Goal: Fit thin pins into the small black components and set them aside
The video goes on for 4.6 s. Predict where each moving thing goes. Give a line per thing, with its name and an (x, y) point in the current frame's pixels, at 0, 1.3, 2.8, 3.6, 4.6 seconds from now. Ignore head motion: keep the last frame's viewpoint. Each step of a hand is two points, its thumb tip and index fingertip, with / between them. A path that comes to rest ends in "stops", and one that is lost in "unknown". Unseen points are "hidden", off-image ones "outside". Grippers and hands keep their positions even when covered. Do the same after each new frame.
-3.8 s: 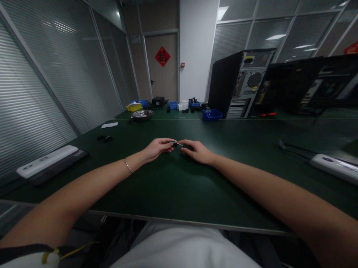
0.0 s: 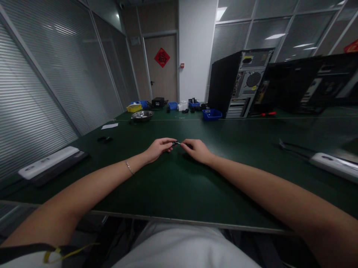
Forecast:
small screwdriver with dark handle: (185, 145) (184, 147) (184, 150) (183, 153) (183, 150)
small black component: (174, 144) (173, 145) (173, 148) (174, 151) (172, 147)
left hand: (174, 145)/(177, 141) (173, 146)/(177, 143) (173, 150)/(177, 146) (174, 152)/(179, 149) (173, 148)/(177, 145)
right hand: (182, 145)/(181, 148) (181, 148)/(180, 150) (182, 151)/(180, 152) (181, 155)/(179, 156) (181, 151)/(180, 153)

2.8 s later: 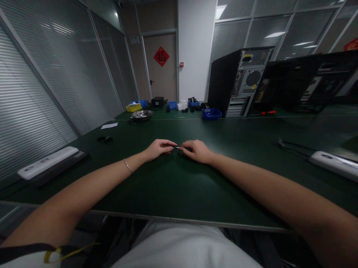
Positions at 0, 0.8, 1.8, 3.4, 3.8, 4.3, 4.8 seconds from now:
small black component: (173, 147) (174, 151) (172, 147) (171, 143) (124, 127) (116, 127) (106, 128)
small black component: (108, 139) (108, 139) (108, 139) (108, 139) (108, 139) (116, 134) (123, 129)
left hand: (173, 149)/(177, 146) (174, 151)/(179, 148) (172, 148)/(176, 145) (171, 143)/(174, 139) (125, 128)/(125, 124) unknown

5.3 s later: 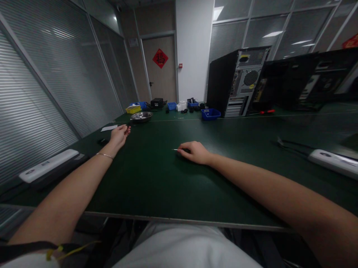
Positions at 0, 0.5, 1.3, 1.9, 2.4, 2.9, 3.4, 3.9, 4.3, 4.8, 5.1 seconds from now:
small black component: (128, 126) (168, 142) (165, 140) (168, 144) (172, 144) (171, 146) (171, 148) (173, 148) (171, 146) (171, 148) (170, 145)
left hand: (128, 128)/(126, 126) (167, 145)/(169, 137) (163, 142)/(165, 137) (171, 147)/(174, 144) (172, 146)/(176, 144) (173, 149)/(177, 144) (173, 150)/(177, 146) (173, 150)/(178, 146) (173, 149)/(177, 144) (173, 151)/(178, 146) (172, 147)/(176, 143)

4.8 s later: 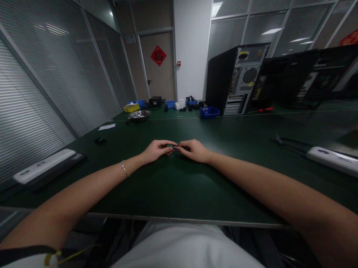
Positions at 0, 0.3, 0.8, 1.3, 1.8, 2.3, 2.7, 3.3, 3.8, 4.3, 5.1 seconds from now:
small black component: (170, 147) (168, 144) (124, 120) hidden hidden hidden hidden hidden hidden hidden hidden
small black component: (100, 141) (100, 141) (100, 141) (122, 131) (141, 123) (170, 146) (169, 143) (170, 143) stops
left hand: (172, 150)/(177, 145) (171, 146)/(175, 142) (124, 120)/(124, 118) unknown

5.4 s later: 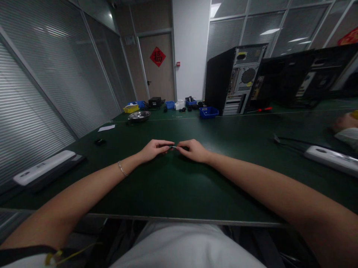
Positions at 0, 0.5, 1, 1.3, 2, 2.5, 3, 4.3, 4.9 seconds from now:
small black component: (171, 147) (171, 149) (172, 150) (170, 145) (171, 147) (167, 139) (165, 139) (170, 146) (173, 149)
left hand: (169, 148)/(174, 144) (169, 149)/(175, 145) (170, 150)/(176, 146) (170, 147)/(174, 142) (170, 148)/(174, 144) (166, 143)/(167, 136) (165, 141)/(167, 135) (169, 146)/(173, 143) (171, 153)/(177, 150)

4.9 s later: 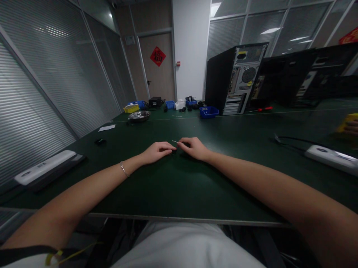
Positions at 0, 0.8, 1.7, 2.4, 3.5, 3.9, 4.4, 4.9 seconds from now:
small screwdriver with dark handle: (182, 144) (178, 153) (182, 139) (181, 138) (185, 137) (182, 139) (181, 141) (184, 138)
small black component: (173, 149) (170, 142) (174, 143) stops
left hand: (172, 152)/(178, 149) (167, 144)/(169, 139) (171, 146)/(172, 141) (175, 146)/(175, 139) (142, 130)/(143, 126) (176, 143)/(177, 138) (177, 146)/(176, 140) (177, 147)/(178, 138)
right hand: (179, 145)/(178, 147) (176, 159)/(173, 154) (178, 143)/(176, 143) (176, 142)/(177, 141) (180, 140)/(180, 140) (176, 144)/(177, 141) (177, 145)/(176, 143) (179, 143)/(179, 142)

